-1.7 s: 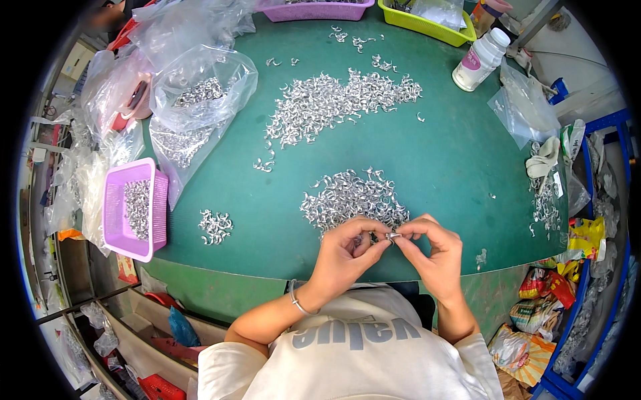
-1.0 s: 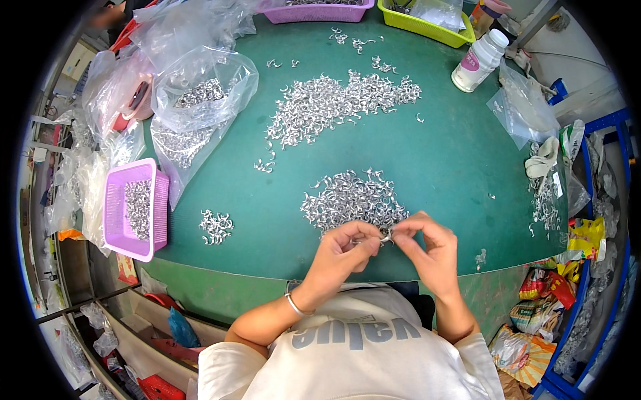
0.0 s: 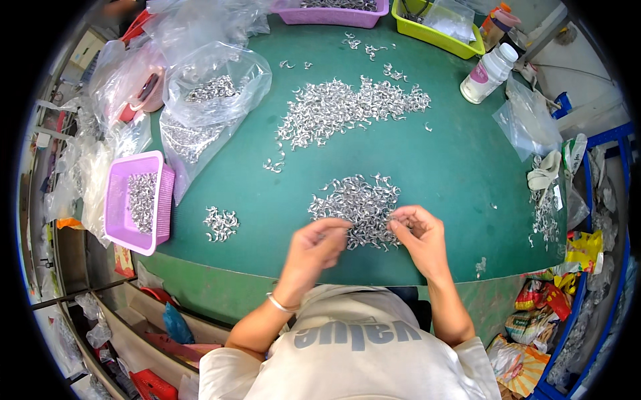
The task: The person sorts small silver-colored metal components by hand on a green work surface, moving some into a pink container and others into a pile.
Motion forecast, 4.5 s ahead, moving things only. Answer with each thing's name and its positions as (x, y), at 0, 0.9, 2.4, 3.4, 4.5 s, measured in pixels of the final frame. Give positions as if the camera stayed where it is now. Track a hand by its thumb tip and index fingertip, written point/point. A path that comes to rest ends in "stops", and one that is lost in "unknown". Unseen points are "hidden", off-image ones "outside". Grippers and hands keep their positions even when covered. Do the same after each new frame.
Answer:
handful of small silver metal parts: hidden (354, 247) (356, 257) (350, 269) hidden
small curved silver metal part: (391, 219) (390, 246) hidden hidden hidden
left hand: (342, 230)/(350, 226) (377, 253)/(382, 241) (364, 242)/(377, 238) (359, 248)/(375, 239) (384, 305)/(378, 300)
right hand: (389, 225)/(391, 218) (392, 253)/(392, 238) (403, 241)/(403, 235) (379, 217)/(381, 209) (410, 330)/(421, 330)

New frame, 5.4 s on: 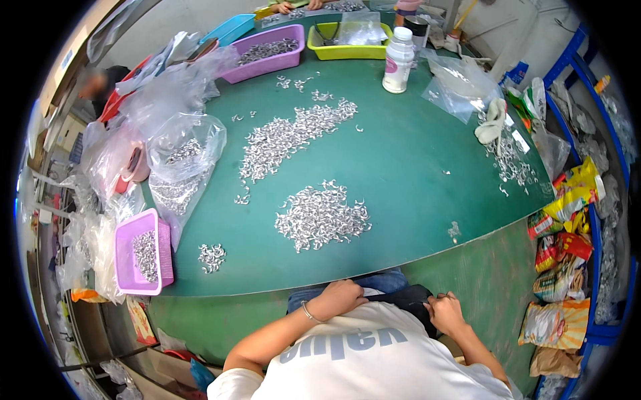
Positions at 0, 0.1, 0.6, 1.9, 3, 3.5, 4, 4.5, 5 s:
white work glove: (492, 121) (492, 121) (492, 121) (493, 121) (391, 207) (405, 217) (401, 192) (511, 147) (485, 116)
left hand: (366, 301)/(356, 300) (365, 301)/(356, 301) (355, 305)/(348, 305) (342, 258)/(340, 240) (346, 250)/(343, 238) stops
right hand: (426, 306)/(431, 308) (427, 307)/(432, 307) (421, 305)/(428, 305) (484, 127)/(506, 126) (407, 237)/(397, 214) (416, 248)/(410, 223) (421, 220)/(414, 191) (524, 164)/(526, 144) (450, 152)/(450, 139)

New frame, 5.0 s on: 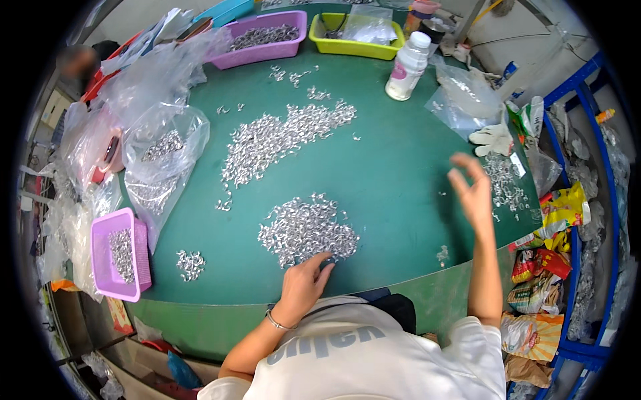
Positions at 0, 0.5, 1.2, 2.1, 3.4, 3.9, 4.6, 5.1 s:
small curved silver metal part: hidden hidden hidden hidden (343, 217) (345, 216) (336, 278) (341, 280)
left hand: (330, 267)/(329, 255) (335, 277)/(337, 264) (332, 272)/(333, 267) (329, 259)/(328, 246) (338, 284)/(339, 277) (316, 272)/(318, 276) (334, 275)/(342, 278) (347, 290)/(341, 286)
right hand: (452, 174)/(455, 160) (366, 234)/(357, 221) (376, 232)/(370, 221) (338, 261)/(334, 243) (349, 282)/(346, 277) (356, 217)/(351, 211) (341, 285)/(337, 275) (348, 283)/(346, 277)

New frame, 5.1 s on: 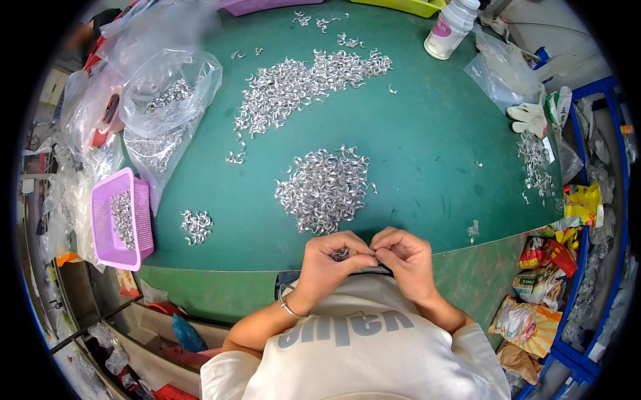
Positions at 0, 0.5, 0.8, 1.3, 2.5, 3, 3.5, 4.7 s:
white work glove: (529, 118) (529, 118) (527, 116) (561, 140) (441, 166) (440, 189) (413, 210) (356, 247)
handful of small silver metal parts: (340, 254) (344, 242) (334, 239) (326, 245) (328, 249) (323, 249) (320, 245) (289, 239)
left hand: (373, 262)/(367, 256) (349, 224)/(347, 236) (335, 224)/(332, 237) (324, 222)/(331, 236) (329, 226)/(334, 243) (325, 226)/(330, 240) (318, 227)/(325, 236) (281, 220)/(291, 224)
right hand: (375, 253)/(374, 246) (423, 204)/(421, 200) (520, 113)/(537, 119) (568, 148)/(572, 150) (427, 178)/(437, 168) (428, 195)/(441, 187) (407, 220)/(411, 193) (347, 262)/(341, 246)

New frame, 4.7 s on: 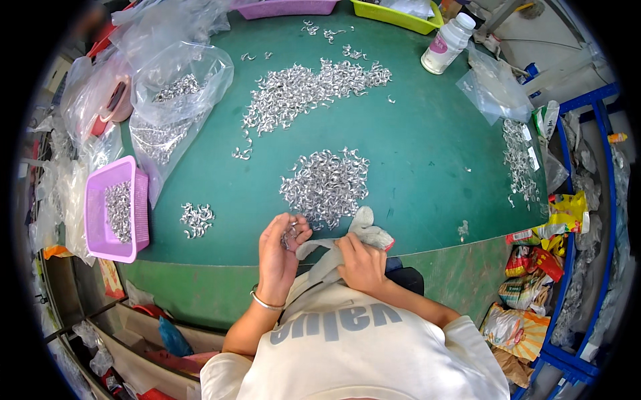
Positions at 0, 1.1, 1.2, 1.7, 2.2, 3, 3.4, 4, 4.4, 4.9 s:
white work glove: (356, 242) (419, 231) (480, 186) (522, 136) stops
handful of small silver metal parts: (290, 234) (284, 235) (288, 233) (322, 232) (342, 230) (332, 238) (329, 236) (325, 237) (329, 241) hidden
left hand: (283, 215)/(293, 220) (276, 216)/(284, 220) (280, 215)/(289, 220) (321, 209)/(330, 219) (365, 222)/(370, 230) (353, 239)/(355, 236) (329, 220)/(338, 219) (325, 217)/(330, 223) (331, 225)/(339, 224) (342, 226)/(351, 223)
right hand: (344, 260)/(339, 243) (435, 228)/(440, 215) (496, 189)/(498, 178) (527, 138)/(539, 130) (378, 238)/(376, 220) (363, 241)/(357, 233) (367, 221)/(366, 213) (452, 188)/(457, 181) (463, 175)/(465, 172) (464, 175)/(466, 174)

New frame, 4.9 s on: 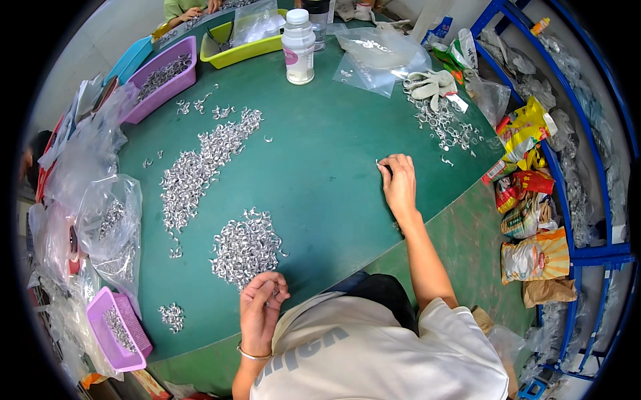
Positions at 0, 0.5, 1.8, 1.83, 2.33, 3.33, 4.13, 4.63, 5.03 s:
small curved silver metal part: hidden hidden hidden hidden hidden (287, 271) (288, 287) (184, 318) hidden
tiny silver metal fragment: (378, 162) (369, 176) (385, 173) stops
left hand: (270, 283)/(277, 276) (275, 279)/(283, 273) (256, 291)/(270, 259) (256, 292)/(269, 259) (259, 298)/(260, 263) (290, 282)/(284, 269) (284, 294)/(283, 288) (186, 315)/(183, 314) (242, 287)/(256, 280)
right hand: (382, 166)/(384, 164) (380, 177)/(382, 169) (302, 244)/(294, 231) (303, 244)/(295, 233) (290, 284)/(278, 272) (293, 275)/(287, 268) (293, 287)/(283, 259) (294, 243)/(288, 237) (296, 241)/(288, 231)

